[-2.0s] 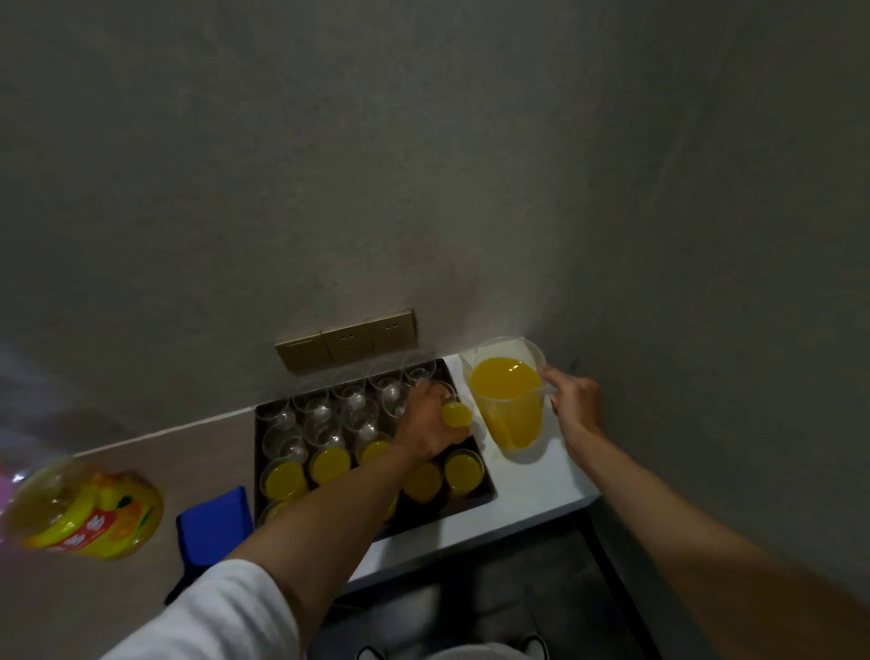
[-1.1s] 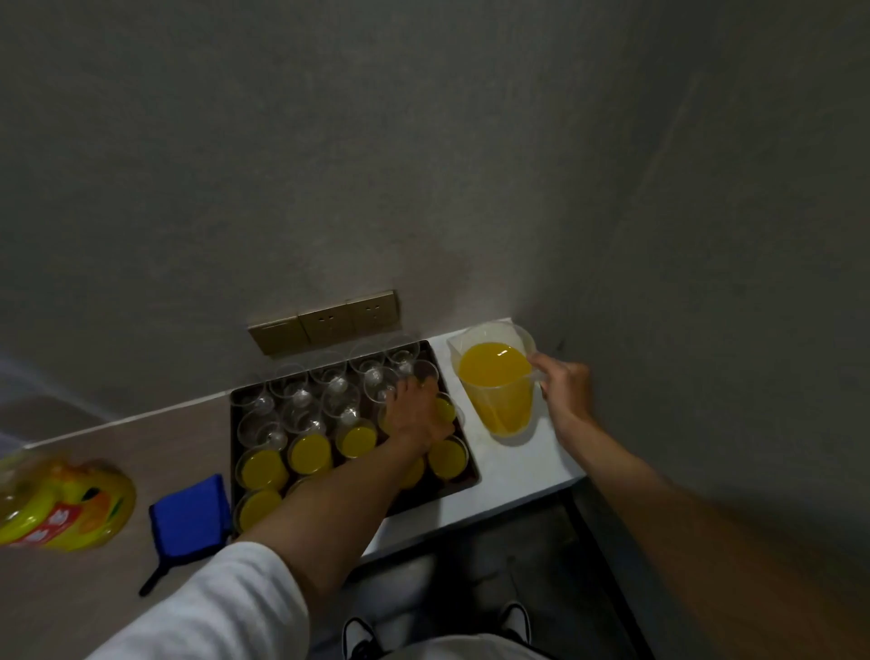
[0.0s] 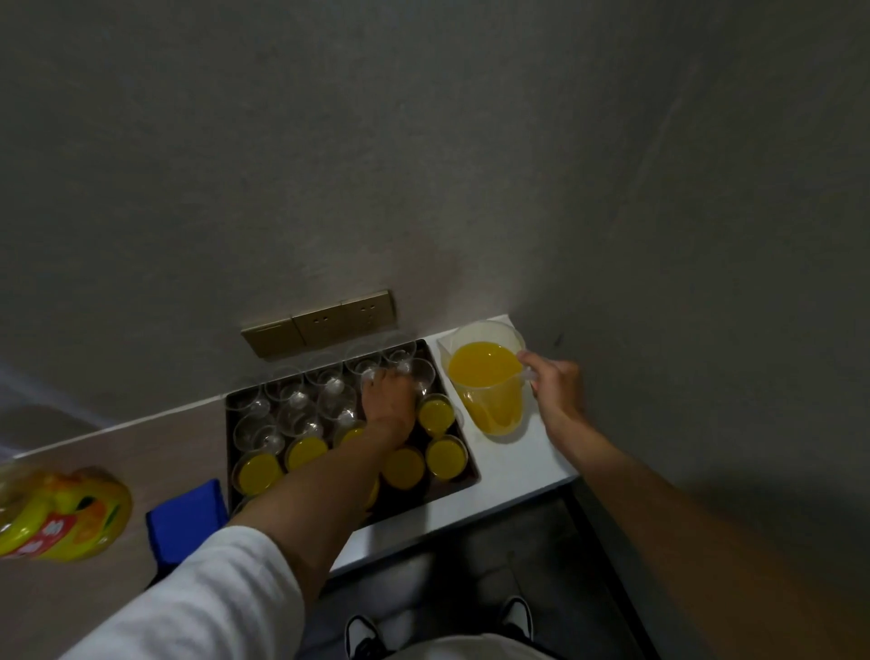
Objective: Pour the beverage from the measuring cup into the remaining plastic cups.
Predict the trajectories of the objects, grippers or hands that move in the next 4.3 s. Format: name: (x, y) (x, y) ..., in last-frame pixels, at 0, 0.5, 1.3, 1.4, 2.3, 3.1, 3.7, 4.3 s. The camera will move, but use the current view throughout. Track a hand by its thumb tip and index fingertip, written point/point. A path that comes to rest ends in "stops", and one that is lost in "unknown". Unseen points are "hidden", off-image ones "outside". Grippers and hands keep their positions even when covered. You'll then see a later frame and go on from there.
clear measuring jug: (488, 380) (489, 379) (475, 377) (471, 379) (456, 381) (466, 387) (471, 394) (474, 391)
small clear plastic cup: (419, 377) (414, 373) (404, 366) (396, 366) (382, 366) (385, 381) (391, 385) (395, 386)
left hand: (404, 403)/(405, 379) (422, 375)/(414, 367) (398, 356)/(404, 357) (392, 355)/(395, 358) (400, 383)/(374, 346) (405, 392)/(385, 370) (413, 398)/(390, 375) (416, 397)/(394, 373)
right hand: (521, 353)/(515, 367) (521, 352)/(516, 367) (510, 346)/(514, 365) (507, 347)/(514, 371) (481, 338)/(489, 360) (467, 336)/(483, 364) (469, 341)/(490, 371) (470, 340)/(495, 370)

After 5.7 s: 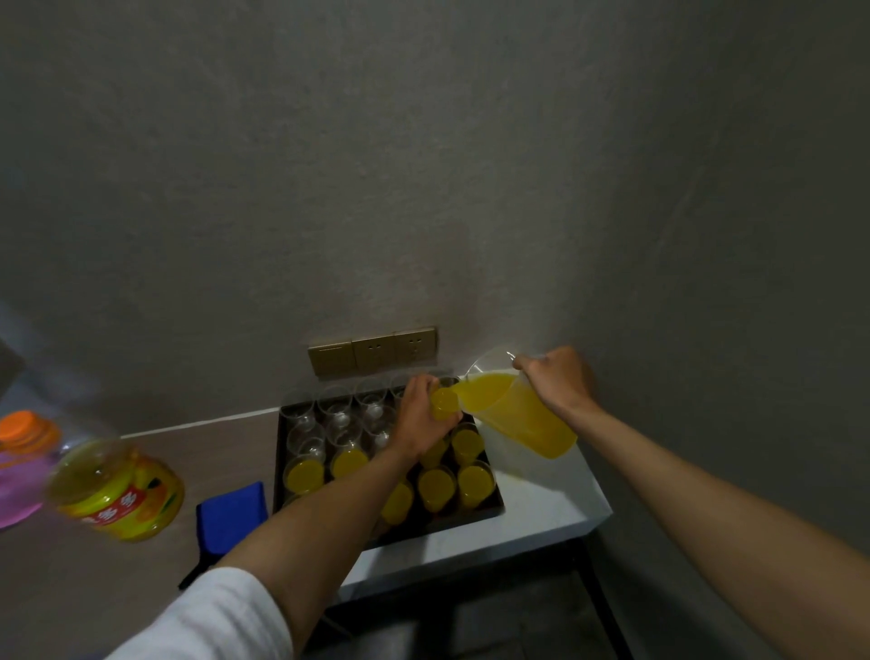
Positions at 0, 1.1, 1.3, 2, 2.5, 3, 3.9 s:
clear measuring jug: (518, 406) (517, 391) (522, 386) (528, 386) (532, 393) (535, 402) (534, 402)
small clear plastic cup: (443, 401) (451, 389) (453, 390) (455, 398) (455, 405) stops
left hand: (460, 415)/(442, 390) (466, 400)/(450, 376) (466, 401)/(451, 378) (469, 409)/(448, 382) (474, 415)/(448, 386) (472, 415)/(445, 385) (482, 415)/(442, 383)
right hand: (516, 360)/(534, 387) (534, 351)/(539, 375) (536, 347)/(539, 370) (544, 352)/(544, 372) (548, 360)/(547, 378) (549, 371)/(550, 387) (549, 370)/(550, 391)

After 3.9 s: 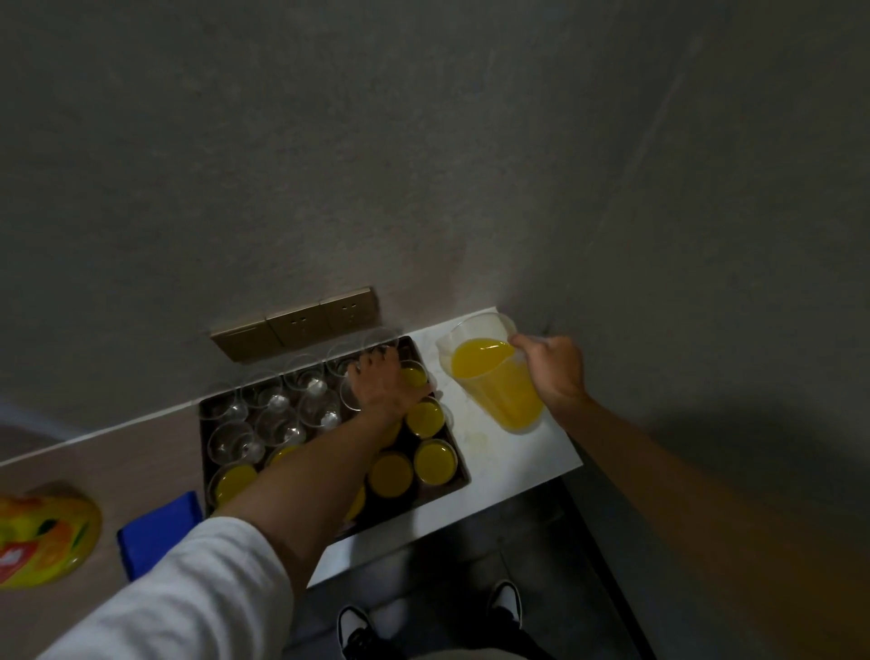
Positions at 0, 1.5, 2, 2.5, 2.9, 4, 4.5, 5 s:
clear measuring jug: (495, 374) (479, 386) (473, 385) (451, 383) (439, 394) (447, 401) stops
small clear plastic cup: (352, 392) (352, 392) (371, 374) (359, 368) (353, 393) (354, 405) stops
left hand: (438, 385)/(390, 349) (377, 401)/(375, 373) (388, 391)/(377, 362) (381, 373)/(351, 332) (380, 397)/(345, 357) (383, 407)/(353, 363) (386, 405)/(357, 365) (389, 402)/(361, 362)
right hand: (511, 335)/(513, 359) (493, 343)/(502, 362) (484, 338)/(496, 357) (464, 336)/(480, 365) (447, 343)/(468, 371) (430, 334)/(454, 365) stops

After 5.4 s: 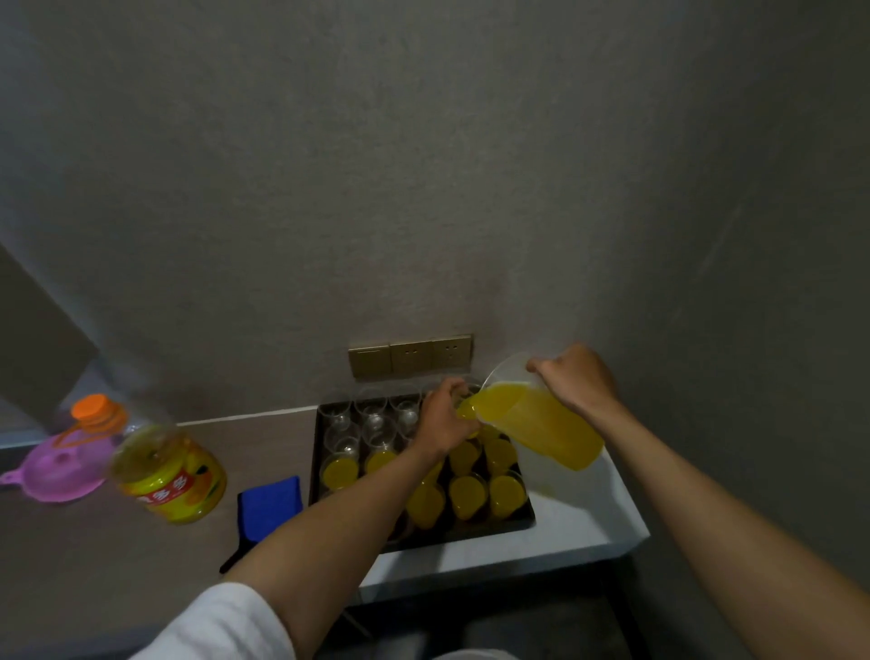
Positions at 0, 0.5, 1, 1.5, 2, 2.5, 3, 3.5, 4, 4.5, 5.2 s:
clear measuring jug: (538, 414) (541, 417) (541, 413) (533, 406) (538, 398) (538, 392) (541, 399) (547, 407) (545, 406) (543, 405) (529, 408)
small clear plastic cup: (465, 408) (465, 412) (466, 409) (467, 402) (469, 391) (461, 400) (457, 412) (456, 419) (457, 423) stops
left hand: (488, 425)/(465, 384) (490, 427)/(465, 387) (487, 425)/(461, 383) (484, 413)/(467, 381) (484, 404)/(467, 366) (472, 411)/(458, 384) (468, 422)/(455, 389) (466, 428)/(452, 398) (468, 431)/(452, 396) (472, 432)/(453, 395) (441, 414)/(424, 392)
right hand: (525, 362)/(549, 384) (528, 366)/(549, 392) (531, 363)/(554, 388) (546, 364)/(562, 388) (560, 359)/(560, 386) (560, 358)/(559, 385) (562, 368)/(563, 393) (568, 373)/(565, 393) (564, 373)/(565, 399) (561, 372)/(565, 401) (550, 373)/(560, 397)

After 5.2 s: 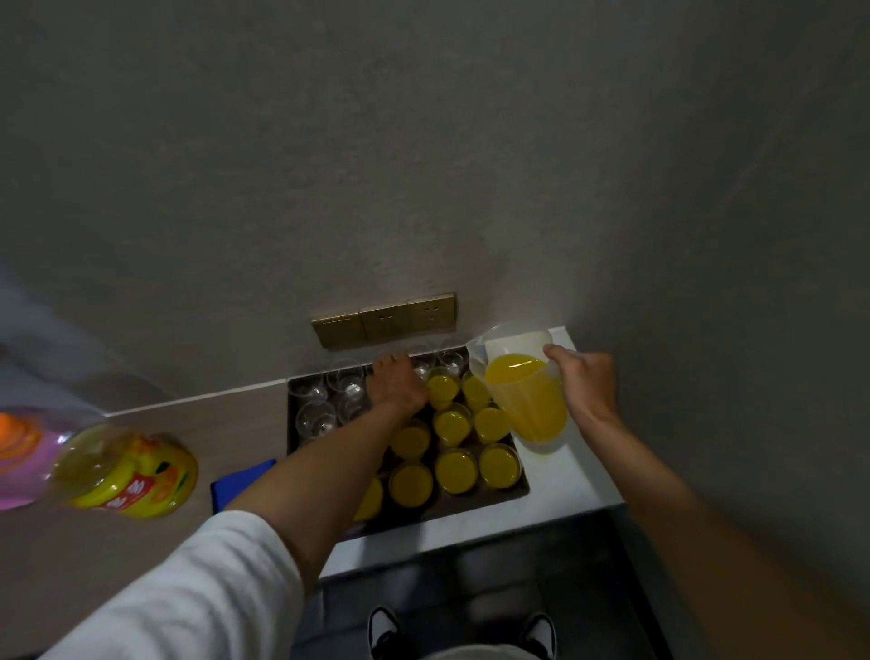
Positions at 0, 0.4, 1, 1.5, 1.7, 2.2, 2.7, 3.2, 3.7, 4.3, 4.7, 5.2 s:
clear measuring jug: (522, 386) (512, 389) (512, 388) (504, 393) (492, 396) (479, 404) (481, 409) (488, 415) (491, 415) (494, 413) stops
small clear plastic cup: (393, 400) (393, 400) (402, 392) (412, 381) (416, 375) (406, 395) (406, 401) (411, 404) (413, 403) stops
left hand: (425, 385)/(404, 360) (429, 406)/(396, 363) (421, 404)/(393, 363) (428, 387)/(411, 374) (435, 388)/(416, 355) (424, 408)/(406, 368) (424, 408)/(410, 367) (429, 414)/(417, 366) (432, 416)/(420, 370) (431, 413)/(419, 371) (435, 413)/(422, 370) (438, 414)/(424, 370)
right hand: (546, 344)/(558, 373) (536, 348)/(538, 379) (536, 346)/(540, 378) (525, 346)/(534, 384) (513, 348)/(526, 384) (491, 350)/(517, 381) (486, 349)/(509, 380) (483, 356)/(507, 385) stops

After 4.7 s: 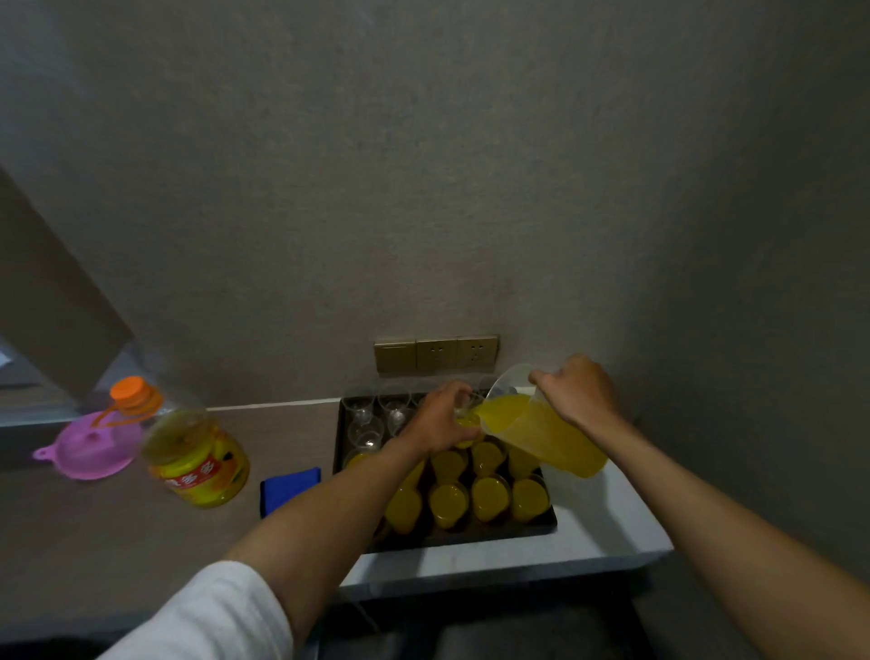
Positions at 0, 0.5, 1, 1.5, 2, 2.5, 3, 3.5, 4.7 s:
clear measuring jug: (544, 422) (545, 423) (543, 421) (544, 422) (542, 420) (533, 412) (532, 398) (532, 397) (541, 407)
small clear plastic cup: (466, 420) (467, 421) (467, 419) (469, 418) (469, 416) (470, 411) (460, 401) (460, 403) (451, 425)
left hand: (481, 430)/(471, 392) (483, 431)/(473, 393) (483, 430)/(473, 391) (485, 430)/(474, 390) (485, 432)/(474, 391) (487, 420)/(477, 382) (472, 411)/(459, 379) (474, 416)/(460, 387) (460, 439)/(450, 408)
right hand: (533, 374)/(557, 400) (530, 374)/(557, 402) (528, 374)/(553, 400) (531, 374)/(556, 400) (534, 375)/(557, 400) (544, 367)/(559, 393) (549, 357)/(558, 383) (548, 358)/(560, 383) (555, 365)/(564, 396)

